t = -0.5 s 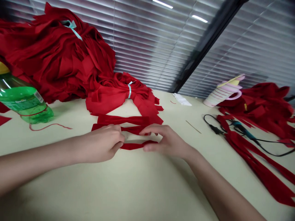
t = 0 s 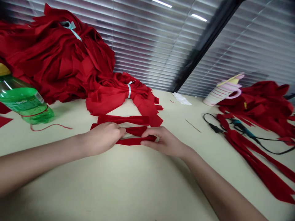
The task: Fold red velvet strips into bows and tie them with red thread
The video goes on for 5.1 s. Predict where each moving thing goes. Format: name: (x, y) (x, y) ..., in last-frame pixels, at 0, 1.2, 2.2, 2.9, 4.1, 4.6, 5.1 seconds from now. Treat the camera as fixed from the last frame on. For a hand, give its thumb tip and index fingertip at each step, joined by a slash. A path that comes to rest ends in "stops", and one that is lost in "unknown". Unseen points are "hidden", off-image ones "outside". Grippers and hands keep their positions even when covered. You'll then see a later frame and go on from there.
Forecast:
red velvet bow strip: (128, 142) (124, 146) (120, 143) (118, 140) (123, 141) (124, 140) (121, 141)
left hand: (119, 134)/(118, 141) (124, 185)/(128, 150) (119, 181)/(119, 146) (119, 188)/(122, 153) (117, 187)/(122, 156) (121, 146)/(127, 136) (125, 131)/(126, 136)
right hand: (143, 143)/(143, 143) (136, 152)/(129, 148) (139, 157)/(133, 145) (146, 153)/(143, 148) (151, 150)/(151, 152) (144, 141)/(140, 139) (125, 141)/(122, 144)

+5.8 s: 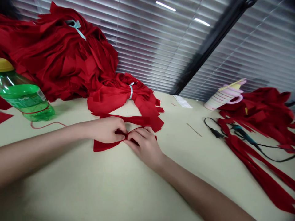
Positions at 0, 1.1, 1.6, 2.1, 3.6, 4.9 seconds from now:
red velvet bow strip: (124, 140) (124, 139) (125, 140) (122, 144) stops
red velvet bow strip: (126, 134) (128, 133) (127, 132) (119, 132) stops
left hand: (126, 137)/(126, 142) (124, 136)/(123, 139) (123, 134)/(123, 136) (120, 150)/(121, 153) (121, 147)/(118, 154) (120, 149)/(120, 152)
right hand: (126, 138)/(129, 142) (128, 140)/(126, 144) (129, 141)/(128, 143) (125, 146)/(123, 147) (130, 148)/(129, 151) (126, 146)/(126, 145)

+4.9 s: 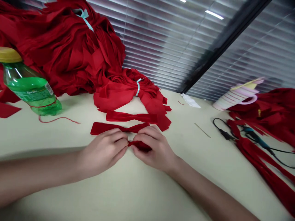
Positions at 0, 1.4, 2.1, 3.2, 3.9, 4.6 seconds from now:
left hand: (128, 147)/(127, 150) (130, 148)/(133, 148) (130, 149)/(135, 153) (130, 151)/(135, 153) (131, 139)/(131, 137) (133, 142)/(139, 140)
right hand: (134, 144)/(134, 143) (138, 145)/(136, 151) (138, 146)/(137, 154) (136, 148)/(138, 154) (140, 141)/(135, 144) (136, 143)/(133, 145)

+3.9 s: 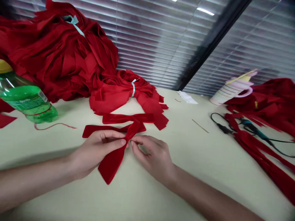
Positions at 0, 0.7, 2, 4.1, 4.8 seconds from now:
red velvet bow strip: (126, 141) (128, 143) (128, 147) (131, 165) (123, 141)
left hand: (127, 140)/(127, 138) (129, 144)/(135, 141) (131, 145)/(130, 154) (101, 161)/(115, 163) (132, 178)/(126, 143)
right hand: (136, 142)/(132, 145) (133, 144)/(129, 146) (137, 145)/(132, 148) (139, 145)/(140, 149) (142, 136)/(145, 132)

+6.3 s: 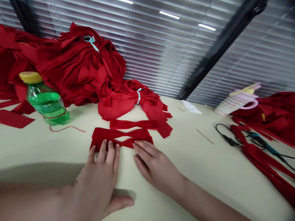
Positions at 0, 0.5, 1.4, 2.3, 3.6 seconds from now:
red velvet bow strip: (122, 144) (121, 144) (122, 143) (123, 152) (121, 162)
red velvet bow strip: (125, 134) (125, 134) (124, 133) (125, 142) (119, 152)
red velvet bow strip: (135, 124) (135, 124) (135, 124) (136, 127) (268, 171)
left hand: (129, 194)/(120, 148) (131, 197)/(120, 147) (128, 175)/(119, 139) (115, 156)/(115, 157) (126, 156)/(123, 158)
right hand: (136, 157)/(130, 146) (142, 151)/(144, 140) (143, 147)/(146, 138) (137, 130)/(138, 127) (248, 163)/(252, 162)

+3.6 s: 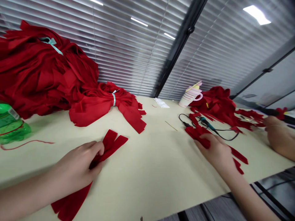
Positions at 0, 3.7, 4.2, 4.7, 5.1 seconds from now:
folded red velvet strip: hidden hidden hidden (144, 166) (141, 160)

